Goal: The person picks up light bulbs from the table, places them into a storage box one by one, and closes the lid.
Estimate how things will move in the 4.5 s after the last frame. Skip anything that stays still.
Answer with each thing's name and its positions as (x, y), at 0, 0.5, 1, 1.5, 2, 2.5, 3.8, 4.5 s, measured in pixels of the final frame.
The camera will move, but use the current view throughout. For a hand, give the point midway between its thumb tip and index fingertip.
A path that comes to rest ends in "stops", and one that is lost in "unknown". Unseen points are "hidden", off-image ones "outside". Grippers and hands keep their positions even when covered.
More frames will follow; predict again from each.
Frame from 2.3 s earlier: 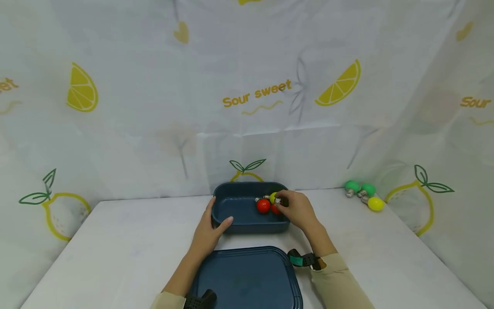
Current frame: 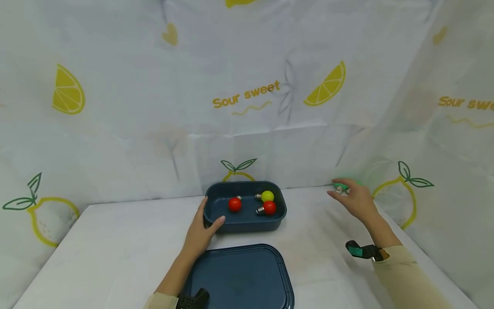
yellow light bulb: (361, 198) (361, 198) (357, 196) (353, 200) (352, 201) (346, 193) (295, 179) (270, 181)
right hand: (337, 188) (355, 192) (357, 197) (356, 201) (354, 201) (347, 189) (299, 170) (276, 171)

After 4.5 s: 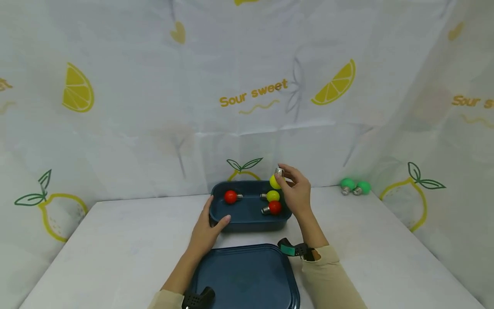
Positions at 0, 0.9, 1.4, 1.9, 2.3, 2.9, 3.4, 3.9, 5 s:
yellow light bulb: (276, 180) (262, 196) (261, 200) (262, 204) (262, 203) (251, 204) stops
right hand: (282, 170) (268, 189) (267, 194) (267, 197) (267, 196) (286, 184) (324, 175) (343, 177) (350, 186)

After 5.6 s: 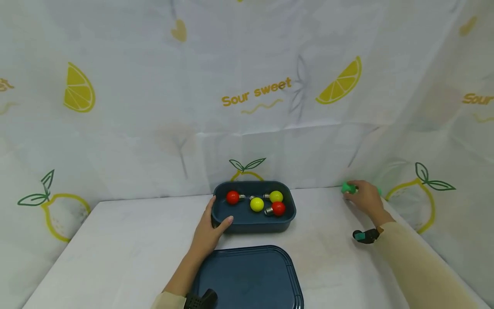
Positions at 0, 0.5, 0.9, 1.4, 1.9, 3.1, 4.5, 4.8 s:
green light bulb: (347, 188) (344, 193) (339, 198) (333, 202) (323, 206) (303, 188) (271, 193) (270, 196)
right hand: (353, 190) (350, 194) (345, 197) (337, 201) (327, 205) (307, 187) (275, 195) (274, 197)

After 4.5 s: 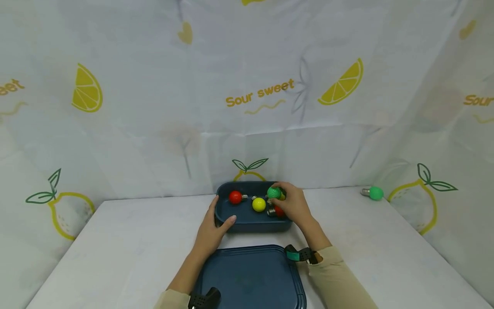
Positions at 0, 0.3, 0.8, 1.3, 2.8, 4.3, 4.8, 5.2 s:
green light bulb: (274, 193) (273, 196) (271, 199) (270, 198) (261, 198) stops
green light bulb: (375, 193) (375, 193) (375, 193) (375, 193) hidden (371, 199) (367, 204) (363, 207)
right hand: (277, 195) (277, 197) (275, 201) (275, 200) (360, 186) (370, 200) (366, 204) (363, 207)

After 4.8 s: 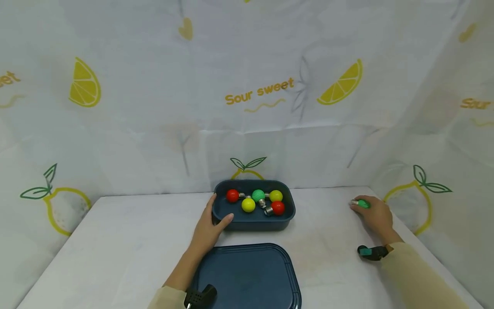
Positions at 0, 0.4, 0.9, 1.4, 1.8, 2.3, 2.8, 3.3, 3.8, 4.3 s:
green light bulb: (362, 203) (358, 207) (349, 210) (346, 205) (334, 194) (308, 180) (290, 181) (279, 187) (272, 191) (265, 197)
right hand: (361, 204) (358, 206) (349, 210) (344, 202) (331, 191) (306, 177) (288, 176) (282, 175) (278, 183) (270, 190)

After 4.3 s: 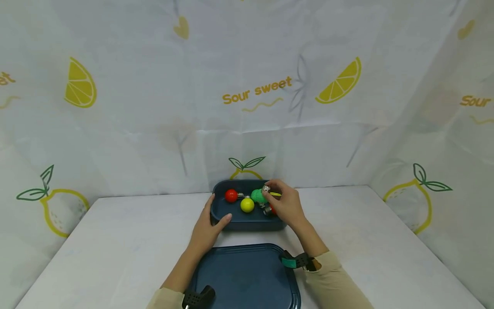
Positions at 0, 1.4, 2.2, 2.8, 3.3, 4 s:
green light bulb: (263, 197) (259, 209) (263, 211) stops
right hand: (269, 190) (263, 205) (290, 198) (305, 251) (297, 274) (295, 277)

